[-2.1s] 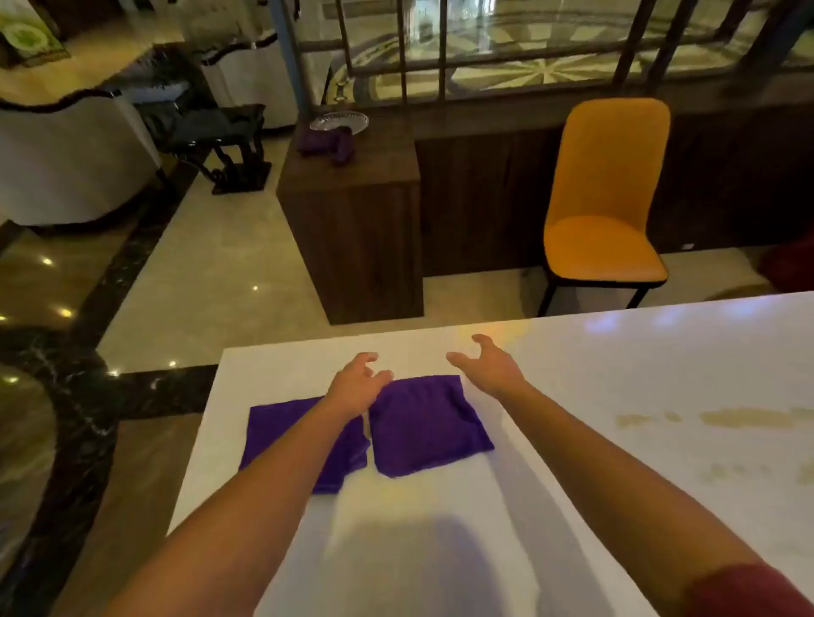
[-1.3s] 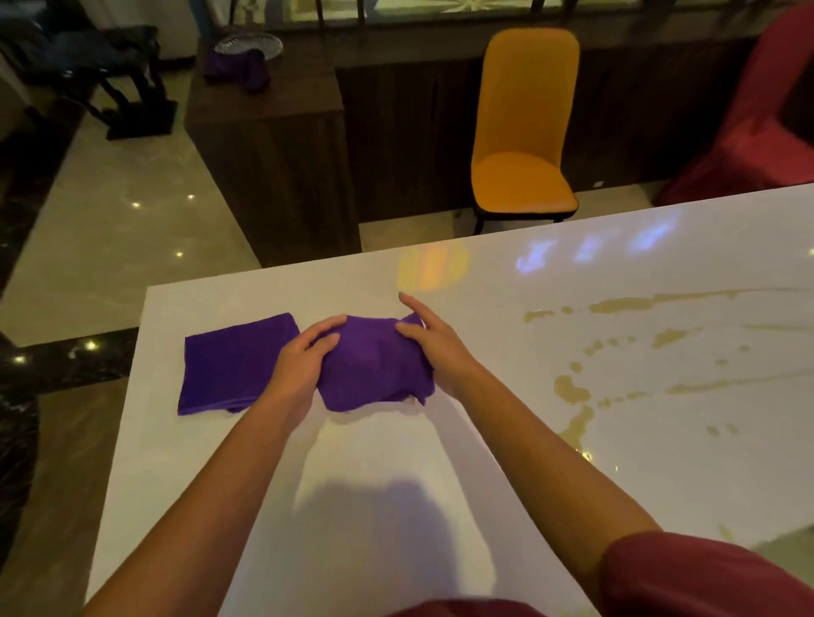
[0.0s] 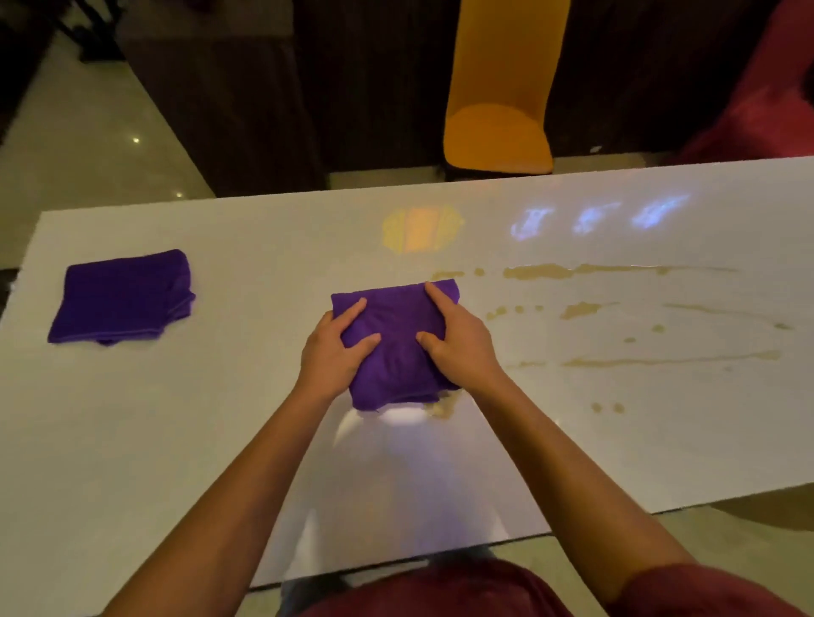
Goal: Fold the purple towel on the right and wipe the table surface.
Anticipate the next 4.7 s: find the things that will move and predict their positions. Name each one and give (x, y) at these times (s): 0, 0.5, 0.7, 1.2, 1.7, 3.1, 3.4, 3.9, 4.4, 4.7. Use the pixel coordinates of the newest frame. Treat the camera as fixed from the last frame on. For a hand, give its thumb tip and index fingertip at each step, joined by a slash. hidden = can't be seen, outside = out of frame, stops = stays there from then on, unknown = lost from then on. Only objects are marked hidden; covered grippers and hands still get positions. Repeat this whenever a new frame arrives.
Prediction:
purple towel: (397, 343) (419, 287) (419, 284) (389, 253) (421, 275) (567, 310) (540, 239) (613, 314) (623, 221) (668, 279)
left hand: (377, 334)/(362, 298) (344, 314)/(317, 297) (345, 313)/(319, 300) (342, 312)/(316, 303) (344, 314)/(314, 302) (442, 277)/(411, 266) (441, 279)/(410, 267) (450, 278)/(415, 271) (553, 273)/(522, 258) (554, 272)/(521, 259)
right hand: (418, 329)/(429, 281) (433, 264)/(440, 231) (398, 278)/(406, 256) (361, 255)/(375, 233) (393, 285)/(400, 259) (535, 322)/(535, 294) (509, 242)/(515, 220) (576, 322)/(571, 294) (585, 224)/(585, 203) (626, 287)/(627, 261)

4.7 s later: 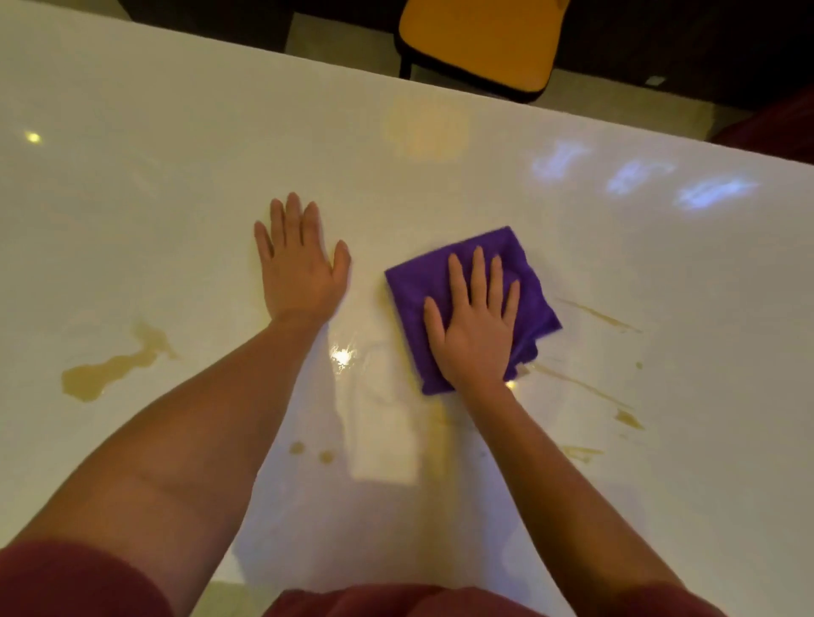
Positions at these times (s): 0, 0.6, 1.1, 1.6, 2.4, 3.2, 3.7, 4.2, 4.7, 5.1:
purple towel: (472, 310) (517, 203) (566, 395) (647, 233) (628, 328) (339, 369) (344, 415) (239, 387) (196, 380) (177, 414)
left hand: (336, 242)/(304, 206) (338, 241)/(304, 204) (418, 255)/(385, 225) (509, 281)/(468, 250) (515, 280)/(472, 246) (145, 493)/(93, 497) (80, 502)/(59, 490) (31, 476)/outside (7, 486)/outside outside
right hand: (432, 298)/(461, 259) (484, 181)/(522, 156) (530, 390)/(546, 345) (618, 217)/(643, 188) (593, 314)/(621, 279) (283, 382)/(304, 324) (301, 432)/(311, 372) (184, 401)/(206, 343) (155, 390)/(174, 330) (120, 440)/(135, 381)

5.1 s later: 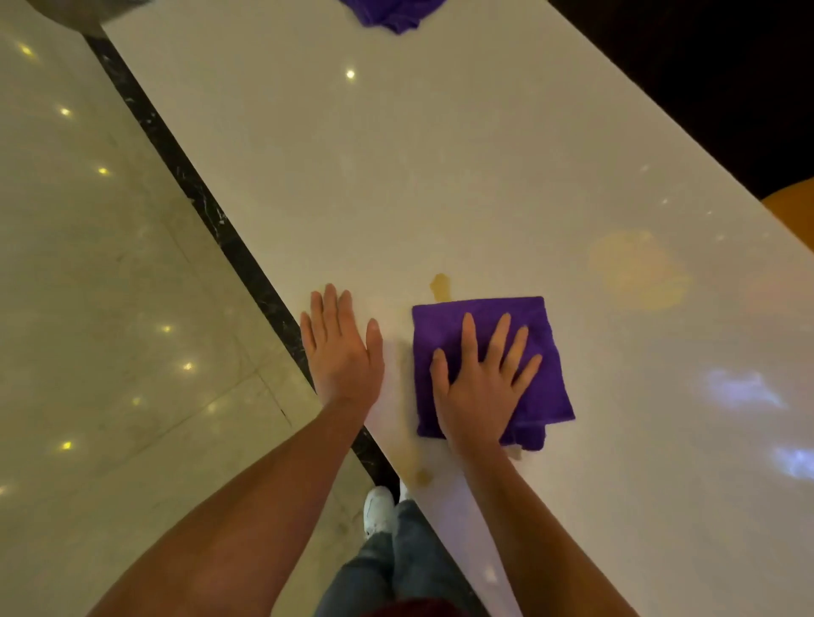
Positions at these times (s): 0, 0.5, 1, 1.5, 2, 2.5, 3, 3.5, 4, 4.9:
purple towel: (488, 369) (446, 182) (394, 312) (402, 324) (509, 472) outside outside outside (526, 452) (423, 364)
left hand: (367, 316)/(339, 294) (367, 316)/(338, 294) (320, 226)/(301, 209) (339, 233)/(312, 209) (442, 356)/(435, 317) (588, 476)/(588, 428) (604, 500)/(598, 443) (609, 493)/(600, 441) (381, 304)/(373, 265) (361, 284)/(350, 252)
right hand: (441, 352)/(474, 320) (402, 170)/(434, 147) (345, 301)/(383, 271) (345, 331)/(379, 290) (456, 491)/(482, 432) (659, 612)/(695, 562) outside outside/(645, 604) (467, 431)/(517, 400) (367, 356)/(411, 322)

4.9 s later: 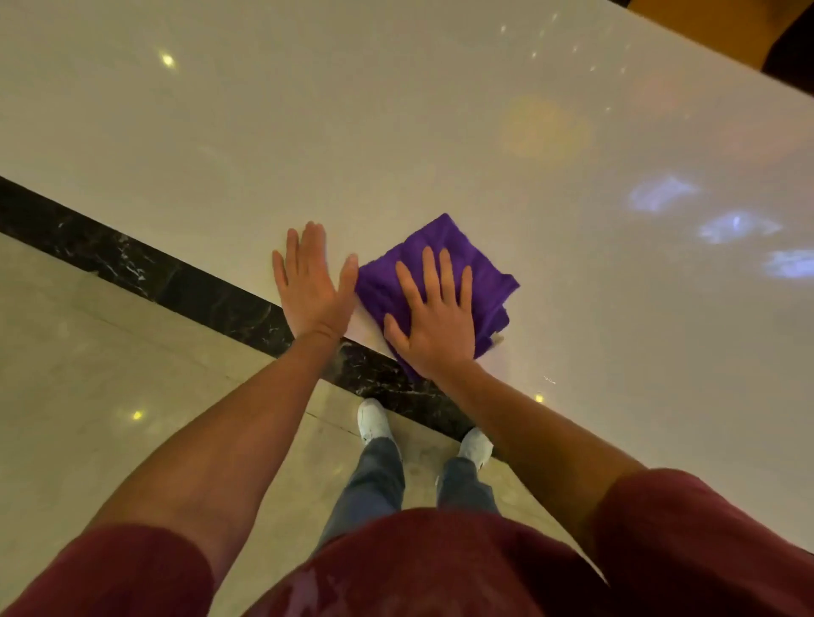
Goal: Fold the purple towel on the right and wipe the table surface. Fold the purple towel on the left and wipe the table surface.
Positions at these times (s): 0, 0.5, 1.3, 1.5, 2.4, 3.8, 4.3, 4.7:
purple towel: (435, 293) (636, 391) outside outside (472, 169) outside outside outside
left hand: (348, 252)/(317, 230) (577, 300)/(571, 261) (680, 310)/(668, 271) (673, 311)/(662, 272) (348, 192)/(346, 181) outside outside outside
right hand: (385, 312)/(405, 264) (595, 388)/(623, 352) outside outside (427, 156)/(456, 134) outside outside outside

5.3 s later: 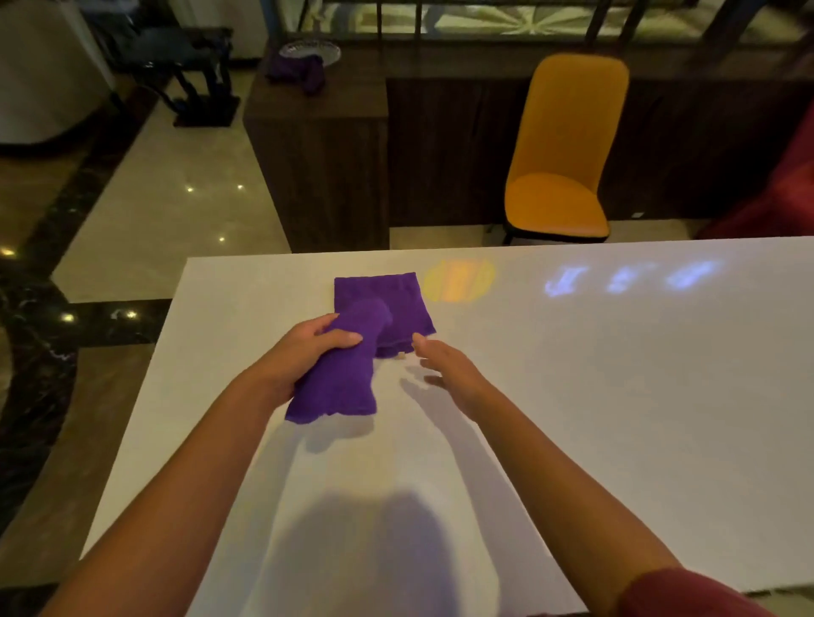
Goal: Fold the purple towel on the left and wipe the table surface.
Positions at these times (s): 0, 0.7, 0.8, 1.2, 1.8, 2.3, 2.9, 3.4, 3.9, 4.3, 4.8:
purple towel: (341, 365) (643, 384) (645, 362) (614, 362) (496, 380) (579, 429) (584, 526) (549, 371) (710, 482) (625, 340) (751, 495)
left hand: (365, 340)/(357, 326) (634, 366)/(610, 366) (629, 356)/(608, 356) (477, 433)/(443, 425) (451, 447)/(418, 439) (468, 515)/(431, 506) (473, 528)/(444, 514) (546, 508)/(510, 509) (578, 521)/(544, 504) (617, 502)/(577, 494) (613, 505)/(580, 491)
right hand: (411, 331)/(409, 343) (671, 353)/(658, 351) (673, 329)/(668, 324) (620, 343)/(626, 324) (483, 375)/(483, 345) (559, 426)/(555, 388) (589, 558)/(554, 512) (539, 385)/(533, 349) (713, 516)/(674, 469) (613, 344)/(613, 317) (777, 532)/(728, 490)

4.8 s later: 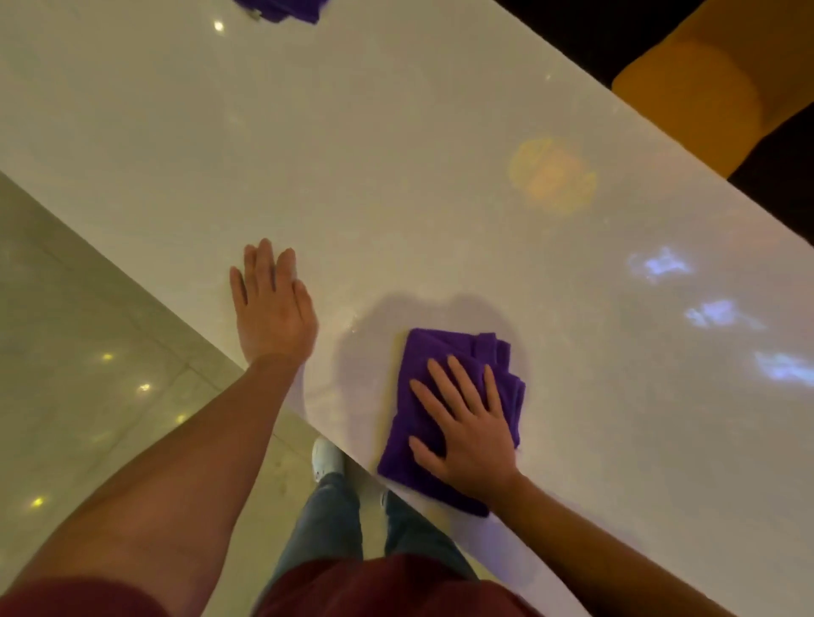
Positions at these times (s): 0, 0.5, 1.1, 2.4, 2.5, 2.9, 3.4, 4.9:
purple towel: (453, 417) (477, 245) (556, 378) (668, 291) (692, 324) (703, 562) (501, 423) (607, 563)
left hand: (291, 283)/(280, 252) (291, 282)/(279, 251) (350, 295)/(330, 259) (473, 317)/(438, 287) (474, 319)/(439, 288) (470, 321)/(443, 292) (357, 390)/(340, 369) (565, 395)/(552, 350)
right hand: (411, 435)/(418, 380) (441, 230)/(482, 207) (522, 359)/(560, 330) (644, 268)/(674, 250) (670, 304)/(701, 285) (675, 538)/(706, 514) (472, 429)/(489, 379) (569, 569)/(580, 512)

